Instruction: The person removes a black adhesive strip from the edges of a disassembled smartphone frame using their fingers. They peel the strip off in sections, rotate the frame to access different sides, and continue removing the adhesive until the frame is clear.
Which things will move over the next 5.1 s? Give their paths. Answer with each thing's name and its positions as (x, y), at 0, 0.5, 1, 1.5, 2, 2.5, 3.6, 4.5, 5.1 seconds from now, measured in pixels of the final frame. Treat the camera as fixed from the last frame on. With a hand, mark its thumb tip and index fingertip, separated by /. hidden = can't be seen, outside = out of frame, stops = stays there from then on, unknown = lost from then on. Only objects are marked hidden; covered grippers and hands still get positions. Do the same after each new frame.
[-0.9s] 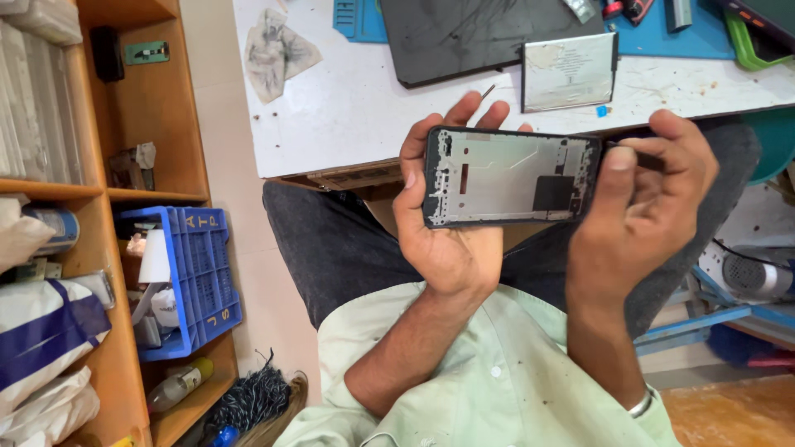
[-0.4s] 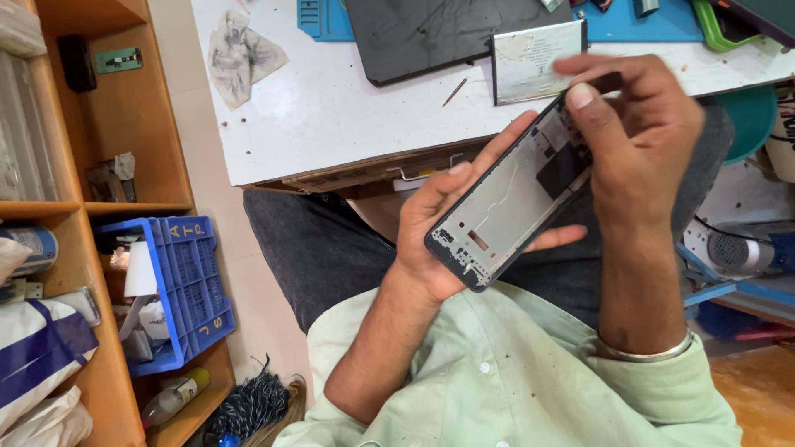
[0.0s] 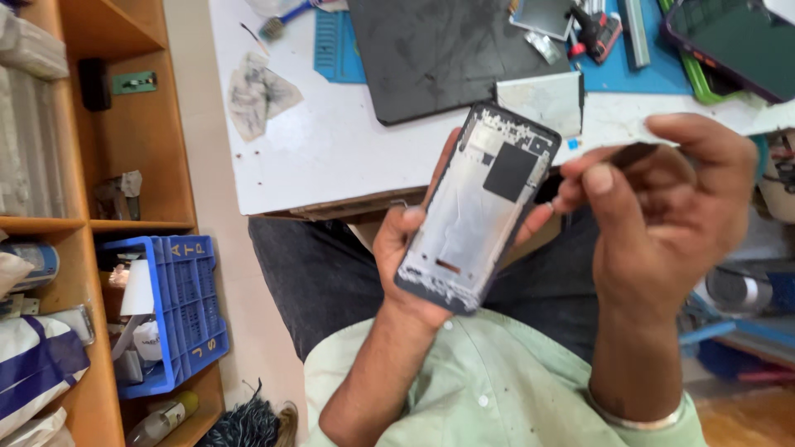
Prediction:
disassembled smartphone frame: (478, 207) (473, 214) (479, 240) (479, 244) (479, 245) (480, 247) (483, 248) (479, 238) (473, 221)
thin black strip: (631, 155) (585, 153) (540, 151) (520, 151) (503, 150) hidden (509, 146) hidden hidden
left hand: (414, 218)/(462, 130) (410, 228)/(456, 130) (439, 211)/(466, 137) (440, 200)/(469, 139) (437, 202)/(472, 141) (446, 201)/(484, 149) (451, 203)/(485, 147) (451, 186)/(491, 160) (439, 167)/(477, 153)
right hand: (605, 162)/(653, 134) (542, 168)/(549, 136) (516, 146)/(520, 122) (499, 155)/(514, 136) (491, 153)/(498, 143) (479, 150)/(485, 143) (496, 148)/(500, 151) (480, 184)/(479, 175) (453, 211)/(451, 209)

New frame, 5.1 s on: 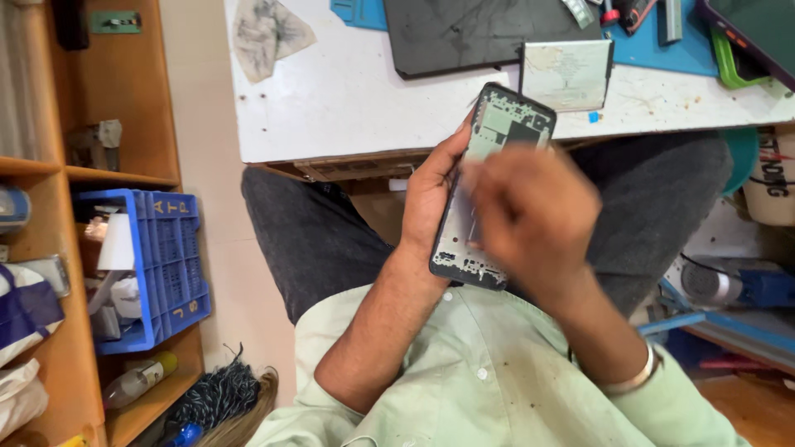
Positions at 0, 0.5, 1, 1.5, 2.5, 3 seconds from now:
left hand: (463, 126)/(505, 114) (462, 143)/(502, 136) (454, 129)/(501, 122) (464, 131)/(509, 118) (463, 130)/(513, 124) (464, 131)/(514, 134)
right hand: (477, 171)/(477, 167) (465, 205)/(470, 212) (443, 256)/(431, 247) (448, 277)/(436, 265) (460, 265)/(449, 256) (465, 267)/(451, 257)

